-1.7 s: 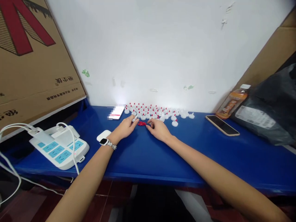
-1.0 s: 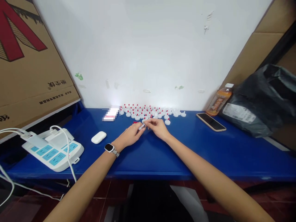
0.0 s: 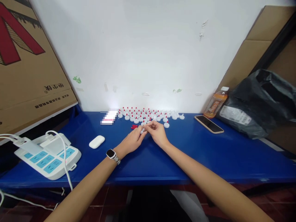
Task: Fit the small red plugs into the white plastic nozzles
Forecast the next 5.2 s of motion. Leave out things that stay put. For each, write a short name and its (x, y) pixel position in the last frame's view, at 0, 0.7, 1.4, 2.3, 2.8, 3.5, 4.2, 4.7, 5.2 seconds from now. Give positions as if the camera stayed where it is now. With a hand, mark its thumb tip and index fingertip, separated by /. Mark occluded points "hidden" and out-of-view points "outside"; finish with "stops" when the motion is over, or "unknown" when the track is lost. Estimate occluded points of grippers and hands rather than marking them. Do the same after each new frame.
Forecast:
white plastic nozzle: (143, 130) (148, 129) (159, 128) stops
white plastic nozzle: hidden hidden (178, 114) (148, 126) (128, 123) (142, 127) (151, 127) stops
small red plug: hidden hidden hidden hidden hidden (151, 135) (153, 121) (152, 122) (155, 122)
left hand: (146, 132)/(144, 135) (154, 132)/(153, 127) (168, 125)/(168, 124) (151, 130)/(151, 128) (133, 124)/(131, 125) (146, 129)/(145, 128) (154, 130)/(153, 130) (153, 129)/(152, 130) (153, 132)/(152, 128)
right hand: (143, 125)/(146, 127) (152, 125)/(154, 125) (176, 116)/(177, 112) (149, 123)/(151, 126) (132, 141)/(135, 138) (153, 137)/(153, 138) (154, 119)/(154, 120) (153, 121)/(153, 126) (152, 125)/(155, 126)

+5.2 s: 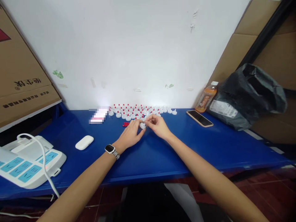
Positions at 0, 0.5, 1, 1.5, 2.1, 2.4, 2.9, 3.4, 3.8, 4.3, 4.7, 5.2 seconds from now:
white plastic nozzle: (143, 125) (151, 123) stops
white plastic nozzle: hidden hidden (163, 110) (159, 109) (141, 129) (142, 131) (144, 131) (145, 127) (146, 128) (146, 128) (147, 129) (148, 128)
small red plug: hidden hidden hidden hidden hidden hidden hidden hidden (129, 126) (131, 124) (144, 123) (147, 123)
left hand: (145, 129)/(144, 125) (148, 128)/(146, 127) (149, 127)/(147, 130) (145, 123)/(144, 129) (129, 127)/(129, 125) (129, 125)/(130, 125) (128, 125)/(129, 125) (129, 125)/(130, 126) (129, 126)/(129, 126) (133, 123)/(132, 124) (146, 124)/(144, 125) (145, 125)/(148, 123)
right hand: (144, 122)/(147, 122) (154, 115)/(153, 114) (161, 110)/(161, 110) (159, 109)/(158, 111) (135, 131)/(136, 128) (141, 133)/(140, 129) (142, 127)/(140, 130) (145, 124)/(142, 127) (146, 129)/(146, 124) (145, 129)/(146, 126) (147, 116)/(145, 123) (148, 117)/(148, 123)

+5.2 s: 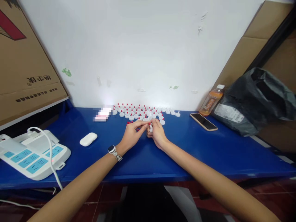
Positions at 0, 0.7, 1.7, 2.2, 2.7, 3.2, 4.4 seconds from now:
white plastic nozzle: (151, 128) (145, 129) (145, 124) (149, 123) (151, 121) stops
small red plug: (150, 123) (144, 125) (147, 122) (149, 120) (150, 119) stops
left hand: (147, 125)/(151, 123) (145, 126)/(143, 125) (138, 129)/(140, 124) (140, 125)/(142, 124) (151, 114)/(150, 116) (150, 115)/(149, 112) (130, 124)/(130, 122)
right hand: (151, 117)/(151, 123) (144, 126)/(145, 127) (146, 127)/(147, 124) (148, 122)/(148, 120) (161, 107)/(161, 108) (160, 102)/(159, 104) unknown

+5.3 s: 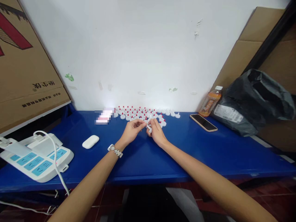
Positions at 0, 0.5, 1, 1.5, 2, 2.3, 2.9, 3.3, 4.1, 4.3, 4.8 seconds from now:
white plastic nozzle: hidden hidden hidden hidden hidden hidden (157, 110) (156, 108) (145, 128) stops
left hand: (148, 124)/(146, 125) (148, 124)/(148, 124) (150, 126)/(153, 124) (141, 123)/(140, 126) (139, 130)/(142, 130) (142, 126)/(144, 126) (150, 116)/(152, 117) (148, 116)/(150, 117) (131, 127)/(130, 127) (130, 130)/(130, 129) (134, 128)/(134, 129)
right hand: (151, 118)/(150, 124) (152, 118)/(151, 124) (152, 119)/(151, 124) (145, 125)/(146, 126) (145, 127)/(144, 127) (147, 124)/(147, 119) (157, 109)/(156, 109) (157, 106)/(157, 107) (144, 120)/(143, 132) (141, 123)/(142, 130) (143, 118)/(142, 129)

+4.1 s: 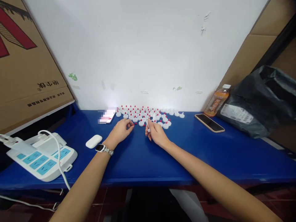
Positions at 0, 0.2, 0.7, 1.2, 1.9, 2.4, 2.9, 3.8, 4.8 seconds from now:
white plastic nozzle: (148, 128) (148, 127) (147, 127) (148, 128) (148, 128) (146, 126) (145, 123) (148, 128) (154, 128)
small red plug: hidden hidden (136, 127) (145, 122) (146, 123) (147, 123) (145, 120) (148, 125) (154, 124)
left hand: (133, 126)/(133, 127) (133, 130)/(133, 129) (137, 128)/(137, 129) (146, 121)/(144, 121) (147, 122)/(147, 125) (147, 122)/(148, 124) (144, 119)/(148, 120) (147, 131)/(147, 132) (161, 110)/(161, 112)

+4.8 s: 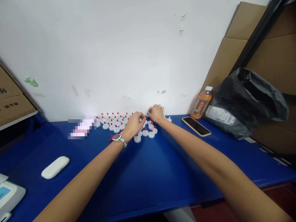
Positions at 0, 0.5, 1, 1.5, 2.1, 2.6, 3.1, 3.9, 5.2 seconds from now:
white plastic nozzle: (148, 113) (137, 126) (135, 141) (137, 139) (137, 138) (137, 138) (137, 140) (135, 139) (138, 139)
small red plug: hidden hidden hidden hidden hidden (133, 141) (135, 135) (133, 134) (139, 135)
left hand: (145, 118)/(145, 120) (121, 132)/(122, 133) (126, 139)/(128, 139) (128, 138)/(128, 138) (132, 141)/(133, 141) (133, 143)/(135, 143) (134, 137)/(136, 135) (135, 138)/(133, 137) (147, 121)/(145, 125)
right hand: (149, 112)/(149, 113) (136, 123)/(134, 128) (131, 134)/(133, 142) (132, 131)/(134, 143) (133, 131)/(134, 143) (134, 131)/(136, 145) (136, 128)/(133, 140) (133, 129)/(133, 137) (154, 115)/(155, 113)

